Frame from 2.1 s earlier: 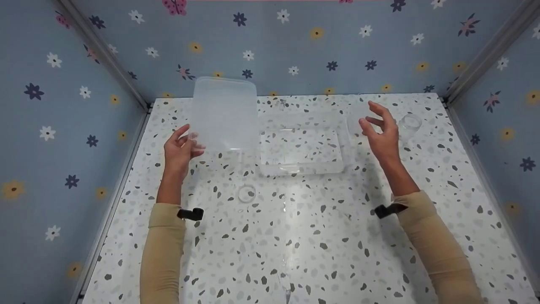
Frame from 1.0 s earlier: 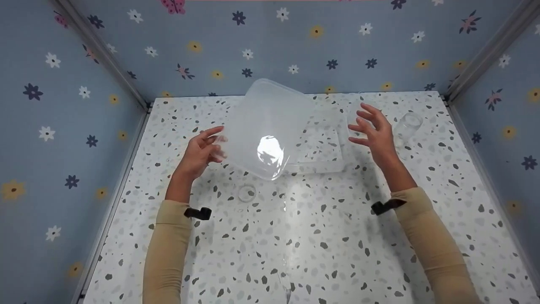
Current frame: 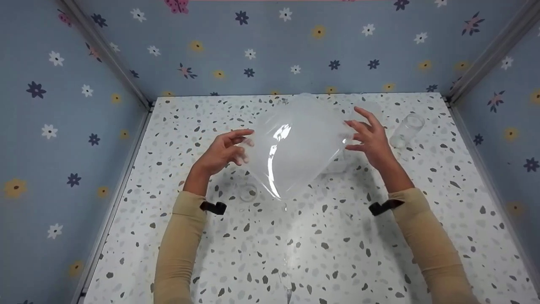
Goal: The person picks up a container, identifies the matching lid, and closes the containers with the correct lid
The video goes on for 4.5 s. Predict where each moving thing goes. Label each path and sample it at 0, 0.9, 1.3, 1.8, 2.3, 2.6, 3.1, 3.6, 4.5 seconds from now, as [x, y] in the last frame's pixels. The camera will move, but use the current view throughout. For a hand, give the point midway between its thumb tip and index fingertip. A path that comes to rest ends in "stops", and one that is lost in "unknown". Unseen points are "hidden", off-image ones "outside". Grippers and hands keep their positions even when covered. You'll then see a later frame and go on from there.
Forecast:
large translucent rectangular plastic lid: [297, 145] [305, 151] [306, 148] [311, 135] [307, 129] [305, 129] [300, 130] [299, 136] [306, 139]
left hand: [243, 138] [251, 142] [252, 137] [238, 126] [244, 124] [248, 125] [245, 122] [243, 122] [248, 122]
right hand: [346, 111] [336, 122] [340, 119] [350, 112] [348, 112] [345, 113] [346, 116] [345, 114] [333, 124]

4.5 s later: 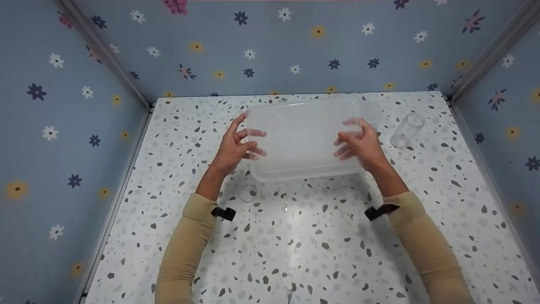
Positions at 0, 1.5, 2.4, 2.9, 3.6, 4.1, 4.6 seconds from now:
large translucent rectangular plastic lid: [305, 139] [308, 123] [307, 121] [308, 120] [305, 124] [305, 125] [299, 122]
left hand: [247, 123] [254, 134] [252, 133] [253, 132] [249, 128] [251, 131] [245, 128]
right hand: [333, 124] [344, 116] [331, 128] [332, 132] [332, 136] [332, 135] [339, 122]

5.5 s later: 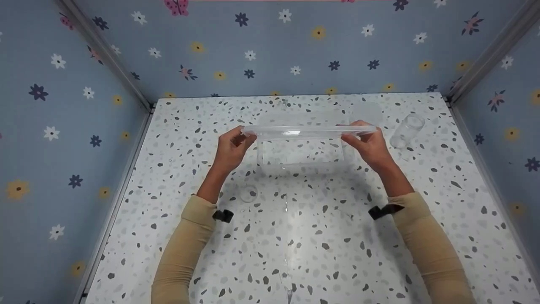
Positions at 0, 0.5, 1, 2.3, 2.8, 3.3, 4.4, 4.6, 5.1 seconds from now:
large translucent rectangular plastic lid: [307, 131] [312, 129] [307, 133] [305, 140] [305, 142] [304, 140] [298, 130] stops
left hand: [251, 131] [233, 116] [235, 114] [248, 132] [247, 129] [245, 124] [239, 120] [241, 120] [243, 118]
right hand: [335, 131] [340, 130] [337, 131] [333, 135] [332, 140] [334, 137] [345, 112] stops

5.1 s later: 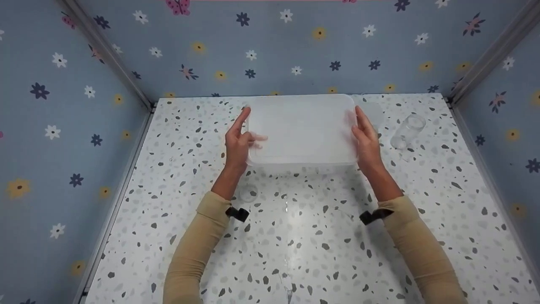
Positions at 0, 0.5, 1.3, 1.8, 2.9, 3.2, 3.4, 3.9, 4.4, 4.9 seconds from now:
left hand: [243, 117] [247, 109] [249, 117] [248, 118] [251, 123] [251, 122] [250, 123] [251, 124] stops

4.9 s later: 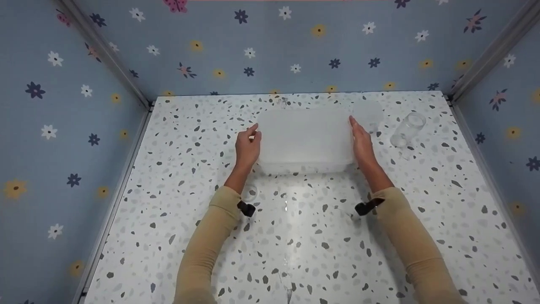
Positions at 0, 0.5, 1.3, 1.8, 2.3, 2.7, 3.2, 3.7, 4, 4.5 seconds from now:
left hand: [253, 124] [253, 123] [251, 134] [251, 138] [251, 138] [248, 125] [252, 117] [252, 117] [252, 119] [252, 131]
right hand: [346, 114] [347, 112] [346, 122] [343, 130] [344, 130] [344, 120] [339, 110] [338, 111] [339, 111] [342, 122]

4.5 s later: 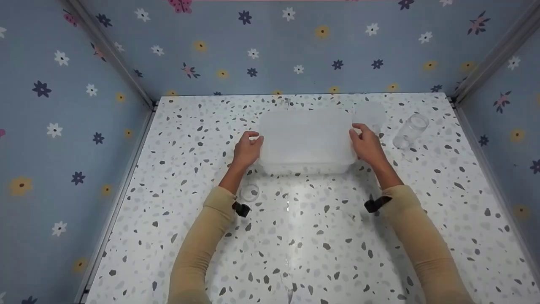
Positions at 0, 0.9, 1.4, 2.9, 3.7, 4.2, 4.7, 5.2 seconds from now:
left hand: [254, 131] [255, 137] [270, 120] [279, 127] [278, 131] [273, 127] [257, 125] [261, 139]
right hand: [345, 123] [346, 127] [331, 117] [321, 126] [319, 130] [323, 127] [338, 124] [333, 141]

